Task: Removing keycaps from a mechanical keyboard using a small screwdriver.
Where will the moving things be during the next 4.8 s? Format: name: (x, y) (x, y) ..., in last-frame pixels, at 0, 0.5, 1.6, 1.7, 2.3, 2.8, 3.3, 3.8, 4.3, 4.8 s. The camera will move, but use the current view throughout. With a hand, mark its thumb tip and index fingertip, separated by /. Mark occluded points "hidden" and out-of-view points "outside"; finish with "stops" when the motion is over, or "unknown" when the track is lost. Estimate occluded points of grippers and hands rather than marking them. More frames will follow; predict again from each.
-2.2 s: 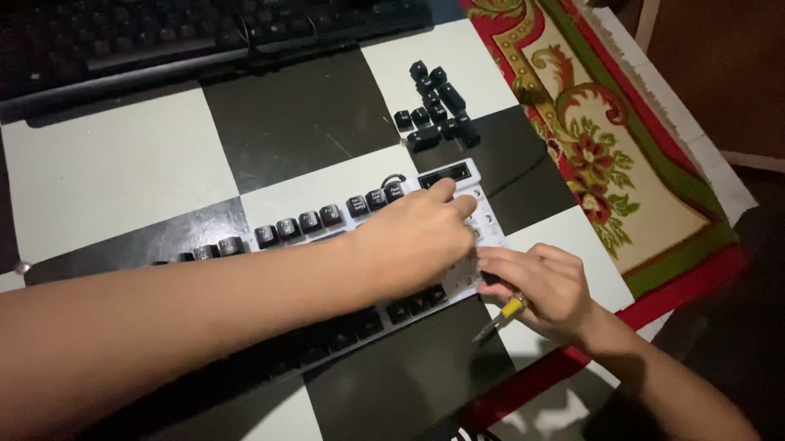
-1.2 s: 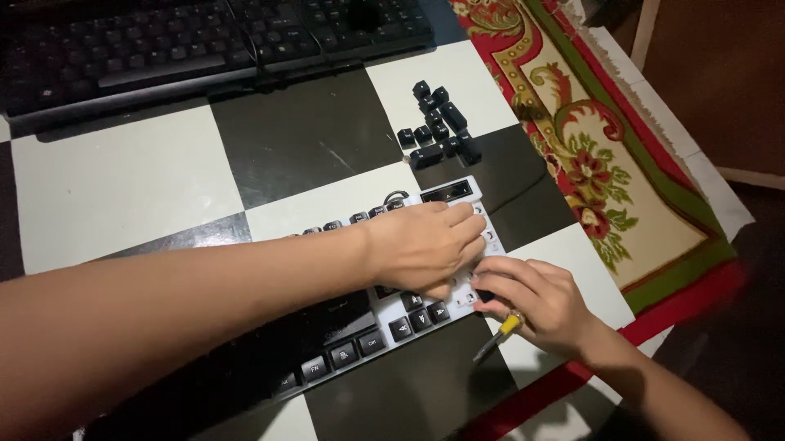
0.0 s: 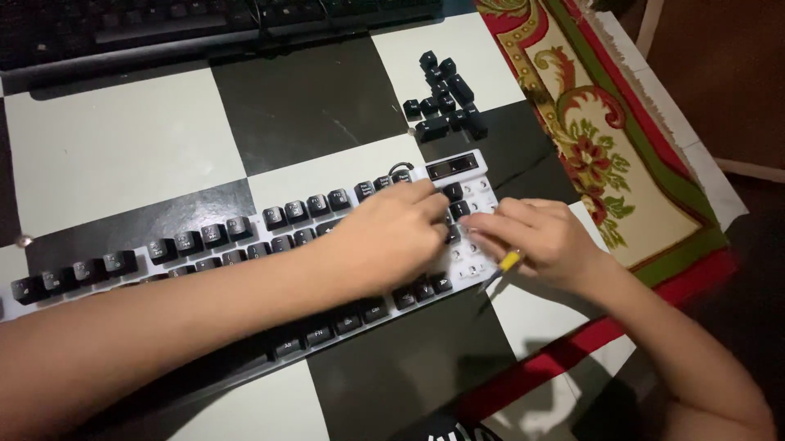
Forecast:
small yellow screwdriver with clear handle: (509, 261) (482, 278) (506, 215) (503, 142) (505, 42) (483, 32) (448, 50) (442, 58) (530, 26) (503, 100)
black keycap: hidden hidden hidden hidden (490, 64) (455, 62) (423, 81) (422, 87) (431, 88) (431, 88)
left hand: (429, 252)/(429, 236) (446, 262)/(437, 248) (447, 224)/(442, 210) (430, 168)/(422, 157) (410, 94)/(404, 80) (409, 98)/(398, 84) (409, 99)/(397, 88) (408, 101)/(395, 89) (394, 88)/(389, 74) (428, 65)/(444, 63)
right hand: (480, 236)/(473, 217) (496, 256)/(483, 236) (481, 234)/(467, 197) (488, 179)/(468, 158) (480, 80)/(477, 63) (457, 73)/(453, 45) (433, 89)/(430, 72) (432, 96)/(429, 76) (509, 56)/(509, 41) (501, 114)/(513, 99)

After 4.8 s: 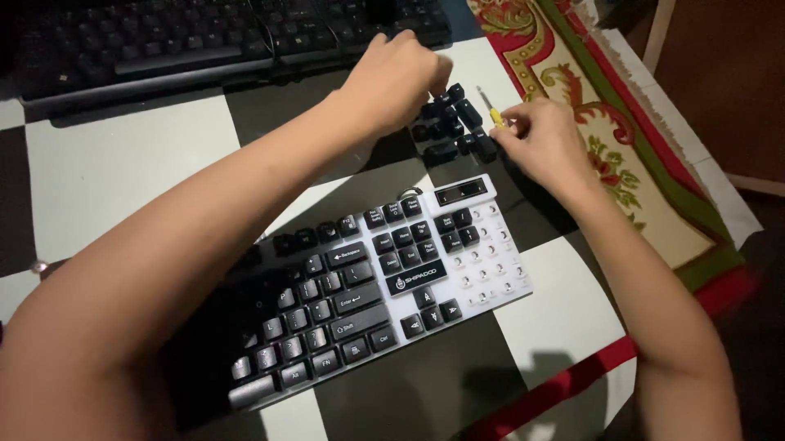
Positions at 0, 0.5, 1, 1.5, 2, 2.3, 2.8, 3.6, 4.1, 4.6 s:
left hand: (421, 87)/(436, 85) (418, 95)/(427, 86) (424, 96)/(432, 81) (420, 102)/(434, 95) (428, 101)/(437, 93) (423, 108)/(431, 90) (438, 135)/(437, 124) (440, 248)/(439, 233) (451, 257)/(447, 242) (435, 255)/(436, 231)
right hand: (497, 131)/(507, 116) (493, 130)/(506, 118) (491, 130)/(502, 120) (513, 121)/(486, 99) (471, 136)/(462, 124) (471, 137)/(460, 125) (482, 162)/(478, 146) (468, 246)/(455, 212) (483, 250)/(462, 231) (483, 238)/(462, 217)

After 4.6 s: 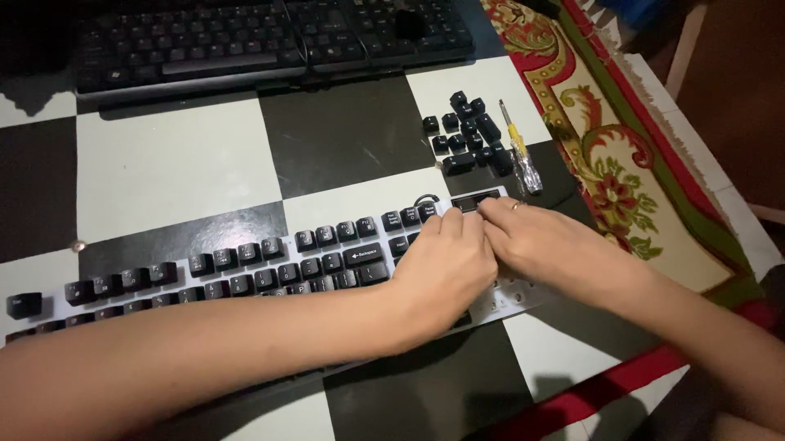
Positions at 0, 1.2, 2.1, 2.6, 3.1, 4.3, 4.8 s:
black keycap: hidden hidden hidden (431, 93) (425, 103) (430, 106) (432, 110)
black keycap: hidden hidden (497, 245) (496, 109) (448, 103) stops
left hand: (458, 268)/(459, 245) (465, 264)/(459, 250) (465, 258)/(463, 243) (428, 104)/(430, 82) (421, 109)/(419, 94) (420, 91)/(419, 85) (431, 101)/(428, 91)
right hand: (507, 254)/(487, 232) (513, 250)/(492, 228) (501, 267)/(486, 230) (503, 121)/(505, 104) (459, 108)/(453, 90) (456, 109)/(448, 94) (456, 110)/(446, 97)

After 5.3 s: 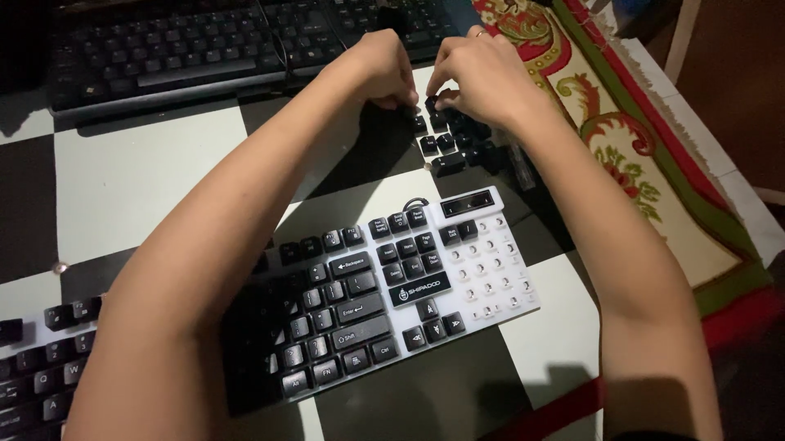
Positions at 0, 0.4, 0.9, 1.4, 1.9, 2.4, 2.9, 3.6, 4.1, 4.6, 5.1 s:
left hand: (413, 101)/(409, 93) (413, 101)/(408, 94) (406, 97)/(405, 94) (404, 108)/(408, 96) (409, 105)/(407, 88) (391, 89)/(392, 75) (453, 246)/(447, 229) (455, 249)/(460, 239) (448, 250)/(449, 236) (440, 246)/(439, 232) (440, 248)/(437, 231)
right hand: (441, 109)/(431, 95) (437, 110)/(432, 95) (425, 112)/(416, 95) (427, 108)/(424, 95) (420, 112)/(417, 101) (443, 77)/(447, 52) (487, 254)/(473, 217) (481, 246)/(469, 223) (493, 245)/(468, 232) (497, 227)/(483, 214) (477, 253)/(468, 225)

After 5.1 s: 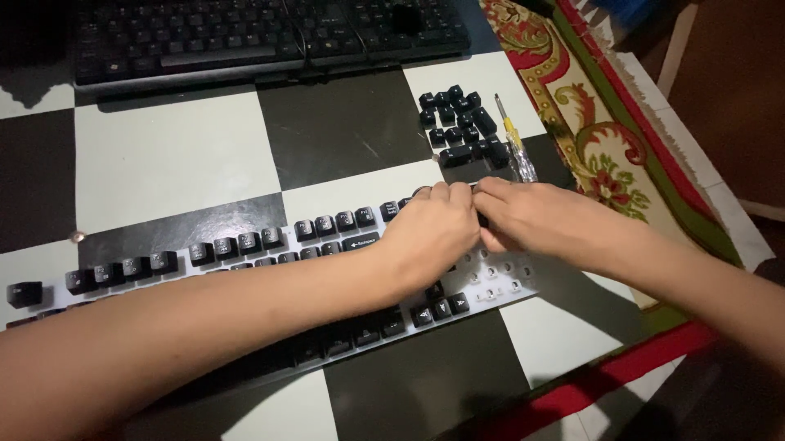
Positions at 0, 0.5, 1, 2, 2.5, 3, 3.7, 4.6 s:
black keycap: (483, 220) hidden hidden hidden hidden (444, 67) (439, 74) (434, 80)
left hand: (451, 231)/(449, 215) (465, 218)/(475, 217) (483, 230)/(478, 228) (441, 228)/(454, 222) (420, 79)/(430, 64) (419, 81)/(425, 65) (421, 87)/(424, 66) (412, 93)/(419, 64)
right hand: (488, 235)/(480, 208) (519, 217)/(506, 204) (486, 268)/(495, 258) (455, 284)/(460, 281) (506, 111)/(508, 94) (448, 72)/(442, 55) (444, 83)/(436, 62) (458, 82)/(449, 70)

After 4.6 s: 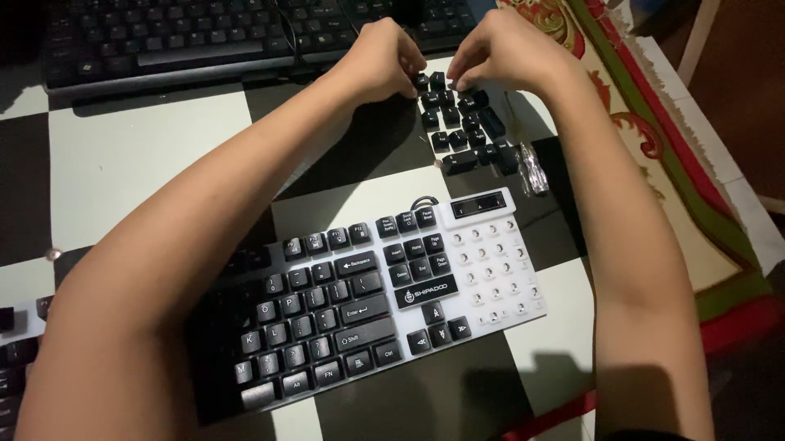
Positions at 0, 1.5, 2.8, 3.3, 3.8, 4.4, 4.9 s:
black keycap: (421, 82) (418, 83) (409, 94) stops
black keycap: (460, 86) (456, 81) (443, 92) stops
left hand: (412, 93)/(420, 62) (398, 69)/(419, 59) (355, 144)/(383, 132) (400, 232)/(395, 221) (405, 242)/(401, 225) (410, 259)/(407, 230) (414, 264)/(409, 239)
right hand: (461, 85)/(452, 71) (468, 77)/(453, 63) (475, 55)/(472, 44) (440, 206)/(430, 182) (436, 246)/(418, 217) (435, 253)/(428, 224) (430, 256)/(426, 234)

